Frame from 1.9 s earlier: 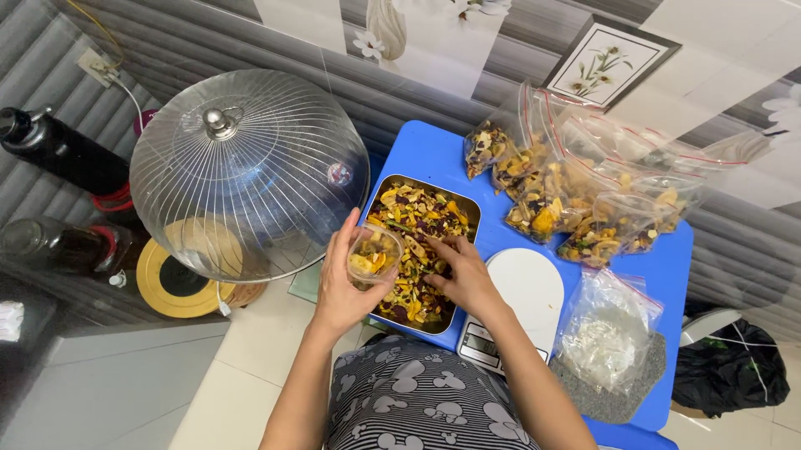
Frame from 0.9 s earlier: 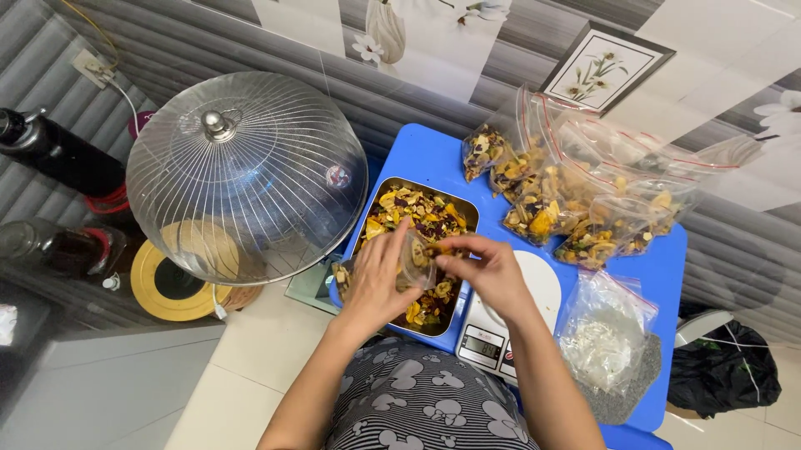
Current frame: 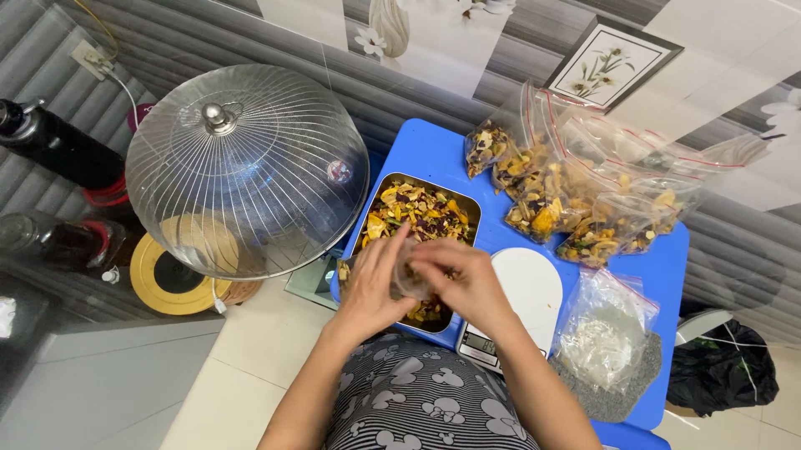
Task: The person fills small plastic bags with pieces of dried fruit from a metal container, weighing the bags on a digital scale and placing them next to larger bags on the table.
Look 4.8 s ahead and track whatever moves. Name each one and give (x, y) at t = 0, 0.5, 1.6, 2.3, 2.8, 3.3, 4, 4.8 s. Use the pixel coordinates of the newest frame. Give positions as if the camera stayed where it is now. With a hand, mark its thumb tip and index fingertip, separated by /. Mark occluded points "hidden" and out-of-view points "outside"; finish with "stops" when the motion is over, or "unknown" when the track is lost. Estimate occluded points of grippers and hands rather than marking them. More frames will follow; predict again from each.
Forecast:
small zip bag of dried fruit: (407, 271) (364, 264) (399, 263) (409, 273) (406, 272) (392, 253) (402, 242) (399, 255)
left hand: (415, 291)/(407, 219) (392, 282)/(344, 216) (414, 285)/(392, 216) (423, 295)/(418, 224) (414, 296)/(407, 220) (425, 276)/(382, 194) (434, 264)/(392, 186) (411, 278)/(391, 210)
right hand: (414, 268)/(407, 260) (416, 269)/(411, 237) (438, 266)/(441, 246) (421, 293)/(416, 260) (420, 288)/(406, 258) (458, 253)/(452, 210) (467, 257)/(459, 208) (444, 286)/(442, 282)

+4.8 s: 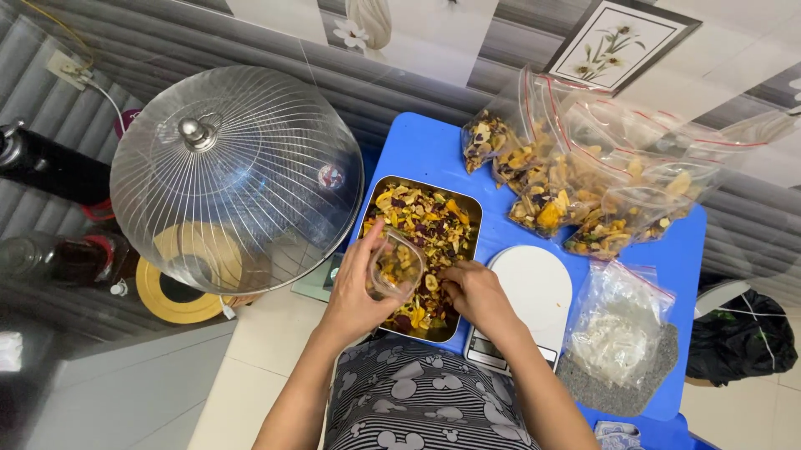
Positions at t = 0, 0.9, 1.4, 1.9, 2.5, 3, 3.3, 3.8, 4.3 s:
small zip bag of dried fruit: (396, 266) (372, 274) (422, 264) (414, 273) (376, 271) (370, 274) (372, 273) (383, 271) (386, 271)
left hand: (410, 289)/(384, 220) (396, 289)/(355, 224) (427, 289)/(408, 217) (427, 295)/(414, 223) (401, 286)/(360, 221) (394, 291)/(356, 228) (397, 290)/(359, 227) (404, 289)/(368, 225) (404, 288)/(372, 224)
right hand: (446, 288)/(444, 284) (447, 295)/(441, 278) (448, 279)/(450, 250) (421, 284)/(420, 293) (440, 273)/(430, 261) (426, 295)/(424, 268) (429, 300)/(421, 265) (431, 293)/(428, 275) (433, 288)/(430, 277)

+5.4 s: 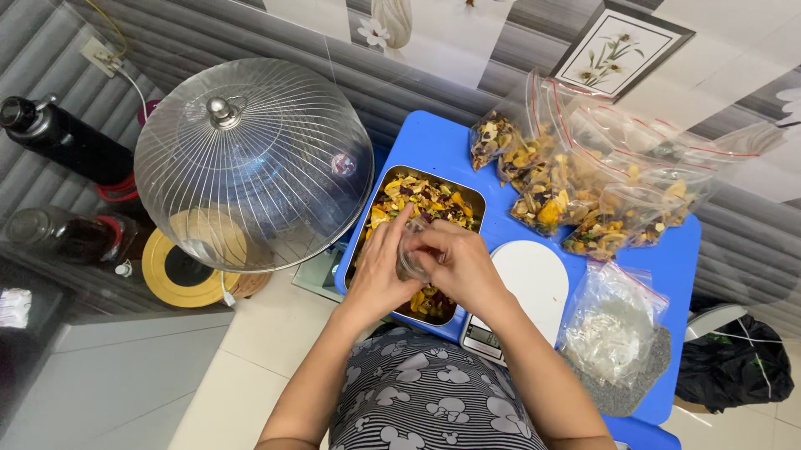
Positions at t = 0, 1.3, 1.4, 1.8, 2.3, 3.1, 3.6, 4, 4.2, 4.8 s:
small zip bag of dried fruit: (412, 254) (546, 263) (564, 272) (576, 285) (557, 280) (567, 275) stops
left hand: (423, 276)/(411, 204) (558, 287)/(561, 204) (566, 297)/(585, 222) (562, 315)/(589, 245) (524, 302)/(545, 248) (416, 279)/(415, 249) (407, 277)/(406, 250) (416, 280)/(416, 254) (418, 278)/(419, 251) (456, 284)/(461, 259)
right hand: (420, 258)/(410, 253) (513, 305)/(550, 244) (537, 307)/(580, 253) (573, 331)/(647, 292) (582, 321)/(618, 303) (452, 283)/(449, 276) (427, 291)/(417, 275) (447, 310)/(430, 270) (505, 287)/(500, 268) (597, 327)/(615, 318)

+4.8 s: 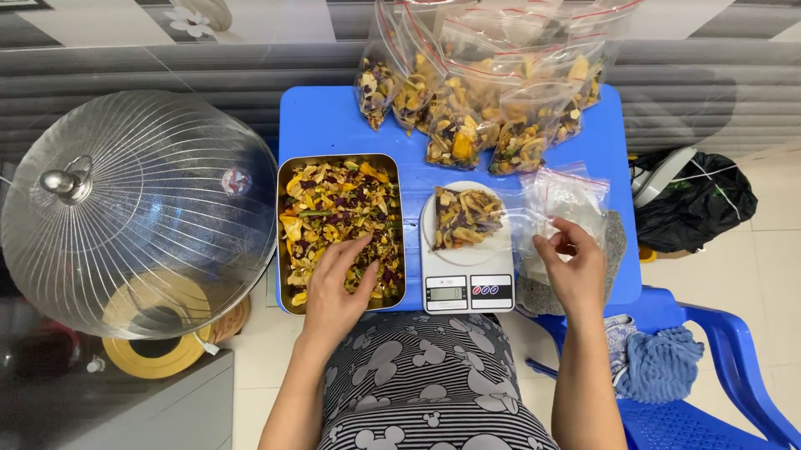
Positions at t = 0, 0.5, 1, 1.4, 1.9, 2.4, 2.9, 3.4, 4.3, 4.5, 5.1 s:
left hand: (376, 263)/(371, 235) (382, 263)/(380, 235) (378, 266)/(372, 238) (379, 270)/(374, 240) (375, 270)/(373, 242) (373, 269)/(370, 243) (378, 271)/(373, 243) (376, 270)/(374, 242) (376, 270)/(374, 242) (387, 264)/(384, 237) (453, 239)/(449, 194)
right hand: (536, 239)/(551, 223) (514, 279)/(501, 263) (491, 312)/(479, 286) (485, 321)/(475, 289) (496, 308)/(480, 290) (490, 312)/(474, 289) (487, 316)/(475, 287) (502, 292)/(487, 278) (546, 252)/(545, 231) (576, 229)/(578, 211) (542, 222)/(528, 200)

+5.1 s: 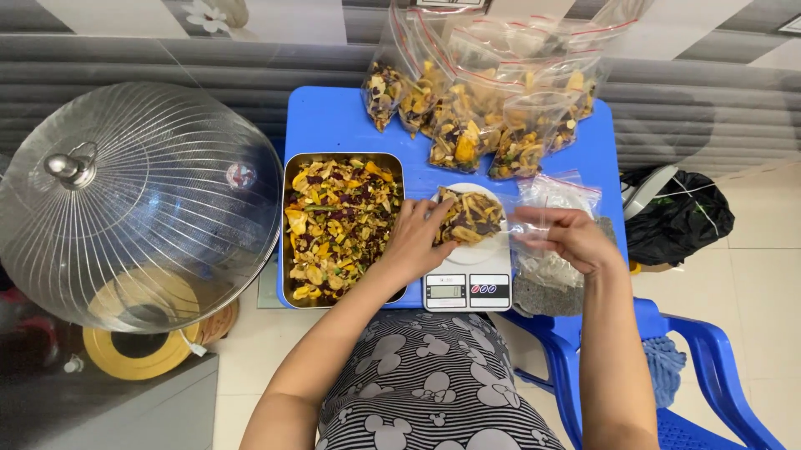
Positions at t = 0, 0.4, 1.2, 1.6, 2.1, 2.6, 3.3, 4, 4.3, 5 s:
pinch of dried fruit pieces: hidden hidden hidden hidden (532, 224) (574, 228) (381, 253) hidden hidden hidden
left hand: (453, 245)/(449, 202) (452, 245)/(450, 207) (449, 244)/(447, 207) (448, 245)/(446, 207) (447, 245)/(446, 208) (433, 247)/(428, 211) (354, 265)/(340, 237) (347, 269)/(335, 243) (359, 263)/(346, 235) (363, 274)/(353, 244)
right hand: (537, 232)/(524, 211) (497, 236)/(497, 200) (489, 234)/(492, 212) (497, 232)/(500, 211) (533, 234)/(543, 218) (581, 234)/(588, 222) (389, 260)/(387, 238) (431, 253)/(420, 227) (558, 240)/(554, 231) (518, 219)/(519, 216)

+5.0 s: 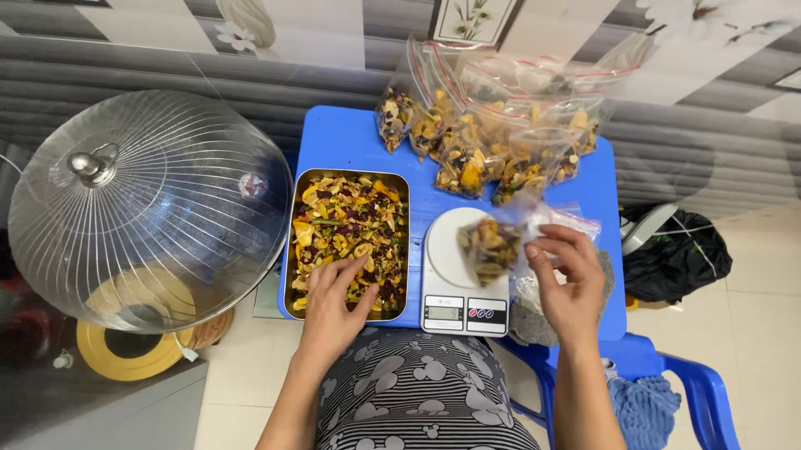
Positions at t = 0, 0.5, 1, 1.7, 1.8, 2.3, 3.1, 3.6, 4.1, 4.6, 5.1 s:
small zip bag of dried fruit: (496, 244) (455, 193) (359, 94) (370, 103) stops
empty small zip bag: hidden hidden hidden hidden hidden (549, 225) (469, 218) (379, 243) (383, 264) (384, 255) (368, 236)
left hand: (375, 288)/(367, 258) (365, 290)/(356, 258) (345, 296)/(334, 266) (365, 296)/(360, 263) (373, 291)/(368, 258) (384, 297)/(377, 264) (445, 300)/(429, 241) (387, 285)/(376, 248) (373, 276)/(374, 246) (373, 270)/(372, 243) (354, 262)/(356, 236)
right hand: (530, 245)/(531, 242) (489, 166)/(489, 161) (371, 68)/(369, 66) (567, 178)/(568, 171) (574, 214)/(573, 208) (559, 224)/(563, 215) (461, 258)/(446, 258) (394, 275)/(381, 266) (391, 258)/(378, 267) (378, 283)/(377, 263) (405, 247)/(402, 246)

